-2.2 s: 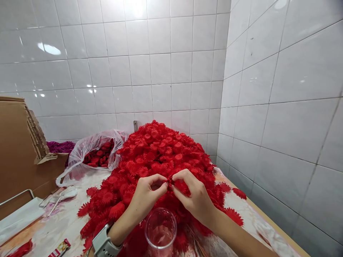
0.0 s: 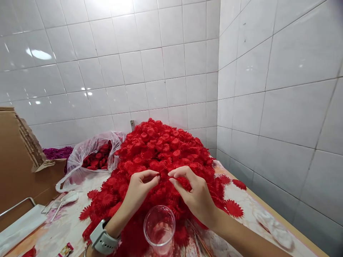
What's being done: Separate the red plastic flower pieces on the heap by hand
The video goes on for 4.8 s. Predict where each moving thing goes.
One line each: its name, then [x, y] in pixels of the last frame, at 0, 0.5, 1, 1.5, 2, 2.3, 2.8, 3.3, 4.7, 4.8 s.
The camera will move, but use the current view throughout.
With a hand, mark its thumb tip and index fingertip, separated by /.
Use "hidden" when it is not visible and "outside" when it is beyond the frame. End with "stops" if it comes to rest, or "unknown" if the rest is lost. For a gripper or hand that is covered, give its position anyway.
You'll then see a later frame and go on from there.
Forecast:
red plastic flower piece: [163, 176] [167, 181] [169, 180] [169, 180] [169, 181] [168, 181] [167, 175] [160, 160] [164, 167] [164, 166]
left hand: [160, 177]/[161, 178] [168, 183]/[169, 186] [169, 182]/[169, 185] [170, 184]/[173, 185] [167, 182]/[172, 183] [167, 181]/[172, 183] [159, 175]/[162, 176] [149, 157]/[152, 158] [164, 170]/[167, 166] [163, 168]/[166, 166]
right hand: [174, 179]/[174, 180] [172, 180]/[177, 182] [172, 179]/[179, 178] [170, 181]/[176, 180] [170, 179]/[179, 178] [170, 181]/[180, 179] [173, 175]/[184, 172] [171, 162]/[173, 158] [165, 166]/[174, 164] [166, 165]/[174, 164]

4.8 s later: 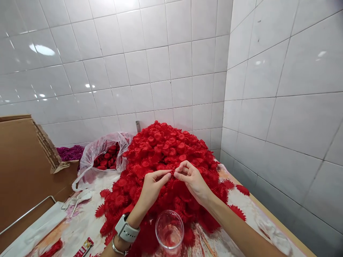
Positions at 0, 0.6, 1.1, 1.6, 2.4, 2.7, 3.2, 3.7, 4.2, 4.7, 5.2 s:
red plastic flower piece: [173, 173] [172, 173] [166, 173] [165, 169] [172, 172] [173, 173] [172, 174] [172, 175] [167, 173] [167, 169] [175, 170]
left hand: [171, 175]/[174, 172] [172, 176]/[172, 175] [160, 171]/[162, 170] [150, 163]/[151, 163] [170, 177]/[174, 172] [171, 177]/[176, 172] [172, 175]/[175, 172] [171, 175]/[174, 175] [157, 168]/[161, 168] [160, 168]/[164, 168] [172, 177]/[176, 172]
right hand: [174, 174]/[182, 171] [173, 175]/[179, 173] [171, 177]/[177, 176] [177, 169]/[181, 167] [173, 173]/[179, 171] [173, 174]/[180, 172] [175, 173]/[181, 169] [172, 176]/[180, 172] [172, 183]/[177, 176] [174, 171]/[176, 172] [177, 169]/[182, 166]

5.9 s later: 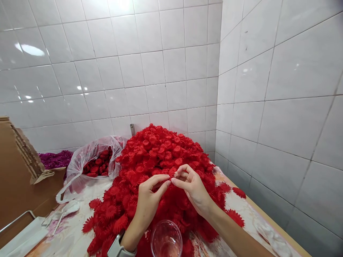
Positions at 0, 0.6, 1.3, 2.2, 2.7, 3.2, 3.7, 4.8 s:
left hand: [170, 183]/[172, 180] [169, 182]/[170, 179] [168, 185]/[168, 174] [168, 181]/[170, 178] [168, 180]/[170, 175] [167, 180]/[168, 173] [166, 180]/[164, 173] [171, 182]/[170, 181]

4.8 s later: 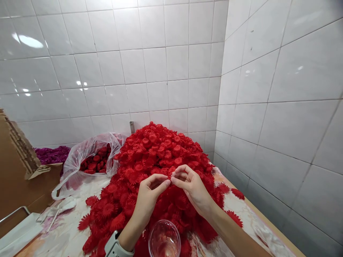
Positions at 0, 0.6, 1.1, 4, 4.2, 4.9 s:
red plastic flower piece: [170, 176] [165, 180] [166, 180] [243, 227] [172, 176] [164, 175]
left hand: [170, 182]/[170, 181] [162, 178]/[163, 181] [160, 174]/[163, 177] [136, 214]/[148, 205] [166, 176]/[165, 177] [163, 177]/[159, 178]
right hand: [172, 179]/[177, 174] [169, 183]/[178, 179] [170, 185]/[184, 179] [230, 215]/[220, 198] [174, 165]/[171, 161] [167, 174]/[172, 167]

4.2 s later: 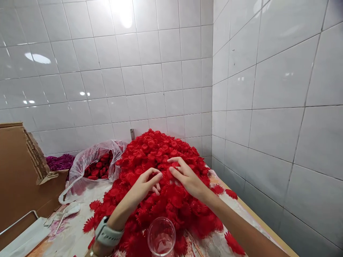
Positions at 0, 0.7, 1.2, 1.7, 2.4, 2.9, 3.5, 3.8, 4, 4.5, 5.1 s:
red plastic flower piece: [168, 176] [162, 178] [164, 177] [165, 177] [160, 178] stops
left hand: [163, 176]/[163, 178] [161, 179]/[158, 181] [164, 179]/[164, 183] [160, 176]/[161, 180] [161, 179]/[163, 182] [163, 181]/[163, 171] [160, 179]/[157, 170] [162, 181]/[159, 169] [161, 179]/[157, 169] [161, 181]/[156, 168] [159, 180]/[155, 167]
right hand: [169, 167]/[167, 164] [164, 176]/[169, 170] [167, 171]/[168, 170] [168, 174]/[171, 168] [163, 179]/[166, 174] [165, 179]/[169, 173] [164, 180]/[169, 173] [164, 180]/[168, 174] [163, 179]/[172, 177] [164, 181]/[166, 181] [164, 180]/[170, 177]

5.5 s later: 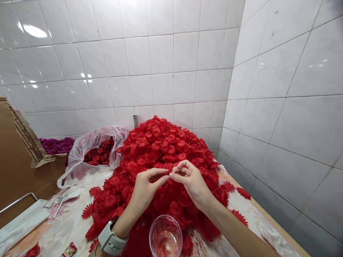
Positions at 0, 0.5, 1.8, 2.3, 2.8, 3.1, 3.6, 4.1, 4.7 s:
red plastic flower piece: [169, 171] [167, 174] [170, 179] [172, 180] [168, 174] [169, 173] [169, 173] [171, 177] [167, 177]
left hand: [169, 177]/[170, 173] [165, 172]/[167, 172] [168, 173]/[161, 186] [171, 174]/[168, 186] [169, 173]/[168, 177] [167, 173]/[166, 176] [167, 170]/[170, 178] [170, 172]/[169, 189] [165, 168]/[160, 195]
right hand: [170, 174]/[181, 170] [174, 167]/[177, 165] [171, 174]/[174, 170] [172, 172]/[174, 169] [176, 168]/[177, 166] [179, 164]/[180, 165] [180, 165]/[180, 165] [178, 166]/[178, 167] [169, 177]/[172, 171]

